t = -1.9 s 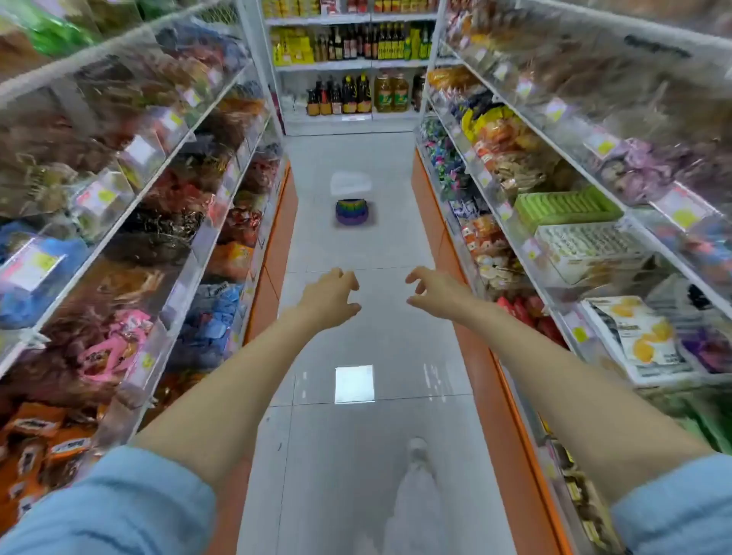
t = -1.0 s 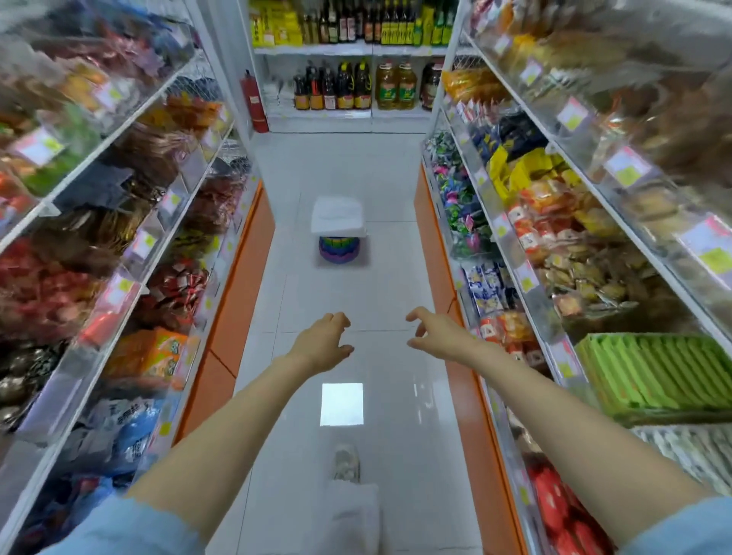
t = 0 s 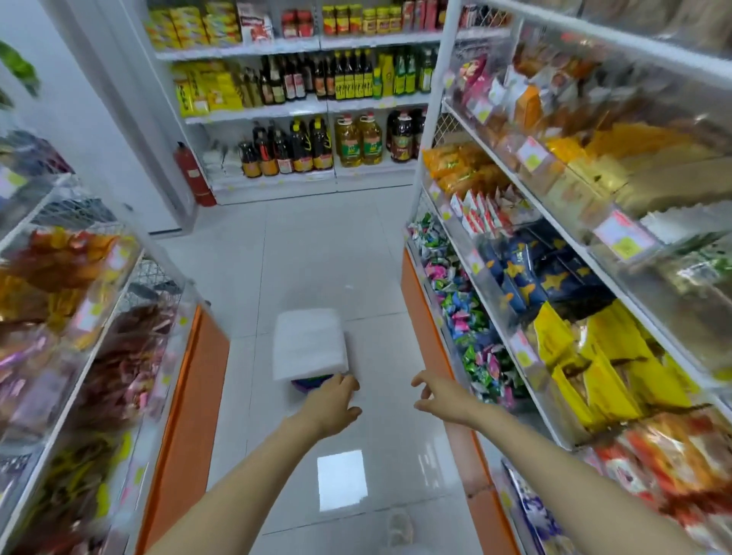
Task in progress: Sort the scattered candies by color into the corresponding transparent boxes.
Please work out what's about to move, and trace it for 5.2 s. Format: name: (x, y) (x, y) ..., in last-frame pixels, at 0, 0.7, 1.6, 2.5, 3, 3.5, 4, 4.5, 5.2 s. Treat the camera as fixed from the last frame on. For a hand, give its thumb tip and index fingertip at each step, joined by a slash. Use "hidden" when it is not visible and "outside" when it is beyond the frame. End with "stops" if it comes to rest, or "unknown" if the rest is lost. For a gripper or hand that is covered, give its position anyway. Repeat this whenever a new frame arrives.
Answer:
left hand: (360, 402)/(357, 379) (414, 238)/(416, 235) (424, 256)/(428, 258) (438, 273)/(447, 274) (450, 281)/(456, 283) (441, 276)/(447, 279) (423, 271)/(428, 272) (447, 267)/(454, 265) (450, 269)/(455, 269)
right hand: (413, 402)/(413, 383) (444, 250)/(445, 246) (437, 273)/(445, 275) (445, 286)/(455, 286) (452, 283)/(461, 277) (444, 285)/(450, 281) (440, 287)/(445, 282) (456, 295)/(458, 291) (466, 305)/(471, 302)

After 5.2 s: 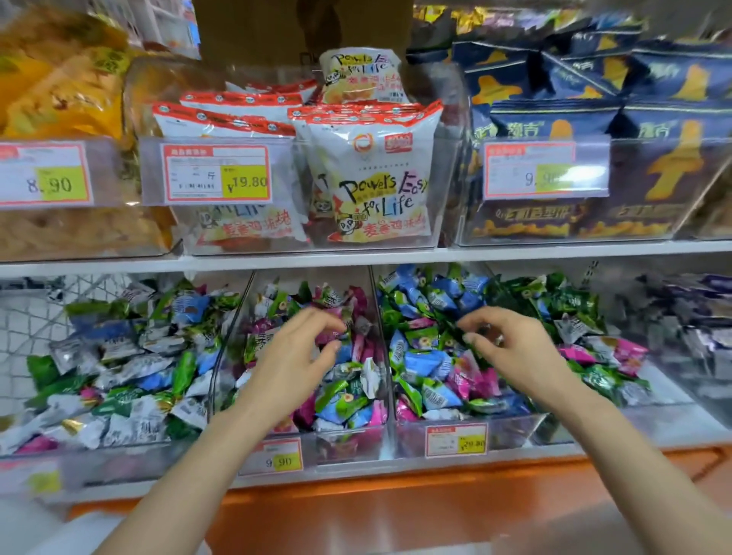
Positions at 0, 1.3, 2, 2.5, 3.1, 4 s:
white wrapped candy: (371, 378) (362, 329) (191, 321) hidden hidden hidden
white wrapped candy: (314, 363) (314, 363) (314, 363) (238, 331) hidden hidden
white wrapped candy: hidden hidden (335, 373) (339, 340) (192, 329) hidden
white candy with black lettering: (265, 343) (265, 343) (265, 343) (265, 343) (265, 343) (218, 307)
left hand: (340, 337)/(347, 323) (313, 362)/(315, 322) (192, 319)/(169, 303) (228, 324)/(216, 310) (202, 322)/(204, 307) (222, 316)/(217, 284)
right hand: (464, 334)/(456, 323) (358, 338)/(364, 313) (342, 400)/(333, 356) (338, 353)/(332, 320) (278, 332)/(270, 315) (267, 360)/(257, 347)

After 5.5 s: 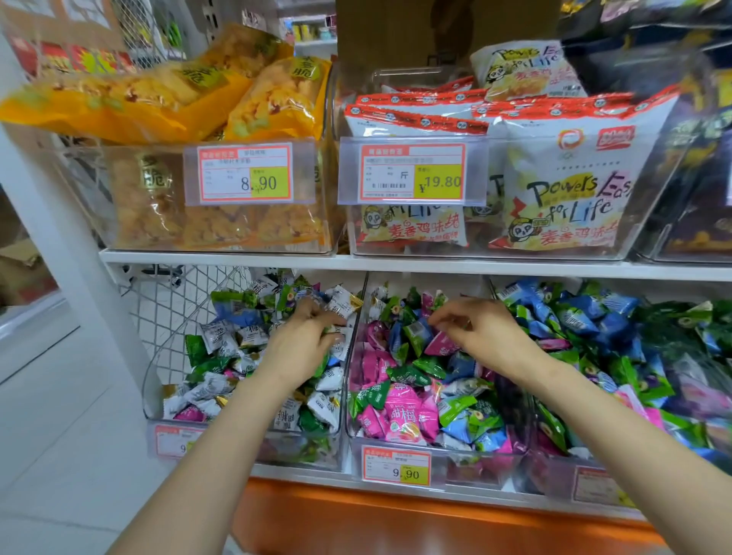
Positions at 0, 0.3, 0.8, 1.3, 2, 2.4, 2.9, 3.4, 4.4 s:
dark green wrapped candy: (408, 375) (408, 375) (404, 374) (427, 354) (568, 332) (717, 335) hidden hidden hidden
dark green wrapped candy: (372, 396) (372, 396) (374, 397) (420, 366) (565, 342) (717, 347) hidden hidden hidden
left hand: (340, 330)/(343, 313) (395, 361)/(395, 338) (382, 372)/(388, 370) (415, 334)/(417, 330) (438, 318)/(440, 313) (480, 337)/(485, 335) (481, 343)/(485, 334) (484, 391)/(476, 373) (387, 313)/(383, 317)
right hand: (439, 321)/(427, 321) (444, 341)/(432, 340) (403, 368)/(398, 351) (440, 334)/(427, 330) (554, 335)/(562, 306) (721, 336)/outside (678, 326)/(669, 309) (533, 344)/(518, 336) (449, 305)/(422, 287)

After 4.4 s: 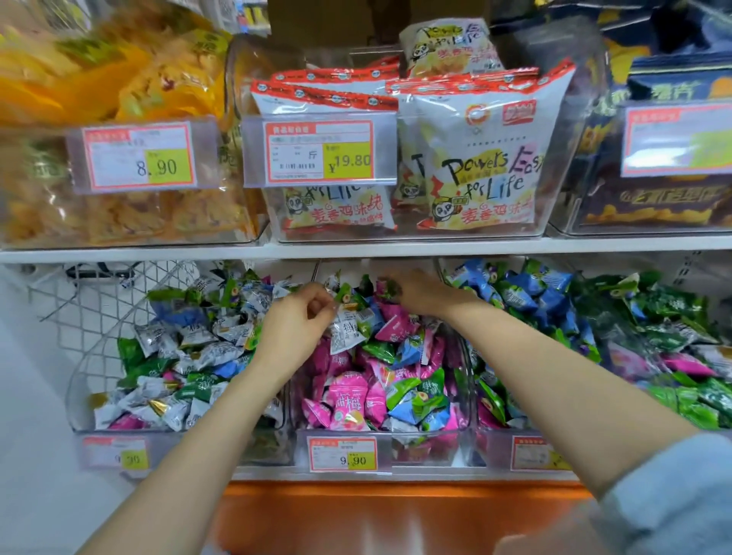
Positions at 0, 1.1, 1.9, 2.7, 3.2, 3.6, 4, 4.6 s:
white wrapped candy: (347, 331) (231, 319) hidden hidden hidden hidden hidden hidden
white wrapped candy: hidden hidden hidden (338, 313) (336, 320) (357, 321) (350, 322) (232, 327)
white and green wrapped candy: hidden hidden hidden hidden (410, 277) (382, 326) (366, 314) (251, 325)
left hand: (332, 302)/(329, 306) (246, 306)/(250, 296) (342, 290)/(344, 266) (331, 311)/(330, 300) (330, 320)/(329, 303) (353, 311)/(359, 299) (366, 321)/(353, 294) (255, 335)/(241, 306)
right hand: (399, 291)/(373, 274) (296, 307)/(286, 301) (416, 301)/(403, 300) (417, 290)/(408, 287) (426, 256)/(433, 274) (395, 314)/(397, 312) (384, 307)/(385, 302) (390, 310)/(386, 314)

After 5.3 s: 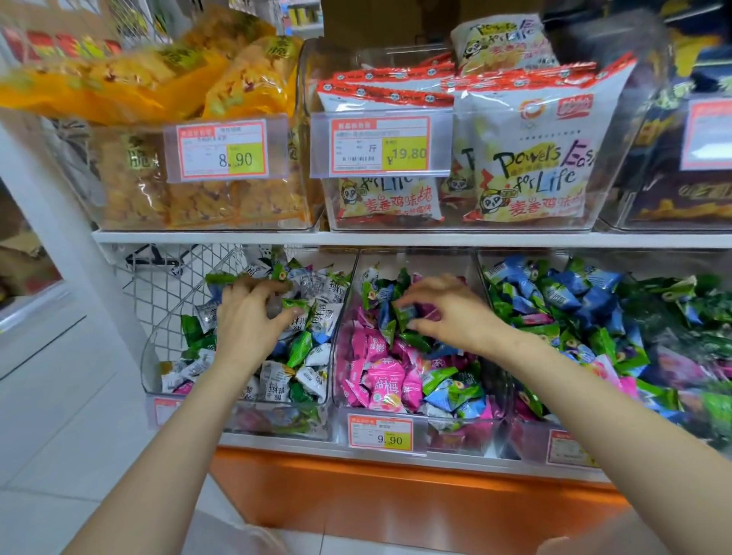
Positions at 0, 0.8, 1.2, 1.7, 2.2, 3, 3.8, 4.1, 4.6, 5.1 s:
green-edged wrapped candy: (403, 314) (376, 289) (372, 298) (464, 266) (548, 314) hidden hidden hidden hidden hidden
blue and green wrapped candy: (405, 312) (405, 312) (405, 312) (405, 312) (414, 319) (460, 328) (484, 308) (492, 305) (550, 307) (551, 308)
blue and green wrapped candy: (447, 343) (447, 343) (447, 343) (447, 343) (447, 343) hidden (432, 291) (475, 295) (544, 304) hidden
left hand: (299, 310)/(282, 289) (312, 292)/(302, 278) (327, 291)/(324, 277) (375, 291)/(372, 276) (432, 330)/(420, 308) (454, 316)/(461, 313) (409, 286)/(415, 272) (453, 294)/(460, 280) (407, 339)/(415, 318) (415, 344)/(411, 322)
right hand: (407, 319)/(392, 301) (379, 290)/(385, 281) (370, 309)/(376, 294) (460, 271)/(481, 273) (540, 322)/(557, 303) (465, 332)/(465, 308) (487, 314)/(490, 300) (486, 311)/(499, 297) (551, 312)/(554, 294) (536, 298)/(541, 277)

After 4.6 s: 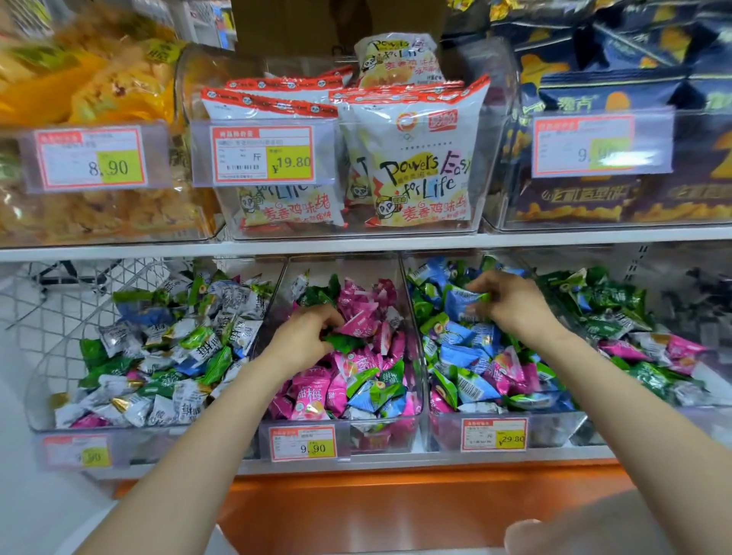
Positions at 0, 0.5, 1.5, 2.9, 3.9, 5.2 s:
green wrapped candy: (343, 341) (340, 344) (371, 326) (430, 315) (582, 283) hidden
blue and green candy with barcode: (364, 390) (364, 390) (364, 390) (364, 390) (364, 390) (389, 330)
left hand: (334, 344)/(341, 322) (342, 349)/(338, 327) (348, 316)/(350, 310) (379, 312)/(385, 298) (380, 339)/(386, 332) (373, 320)/(375, 310)
right hand: (464, 308)/(467, 291) (447, 296)/(452, 276) (367, 340)/(370, 309) (435, 331)/(437, 311) (576, 302)/(574, 294) (386, 338)/(387, 314)

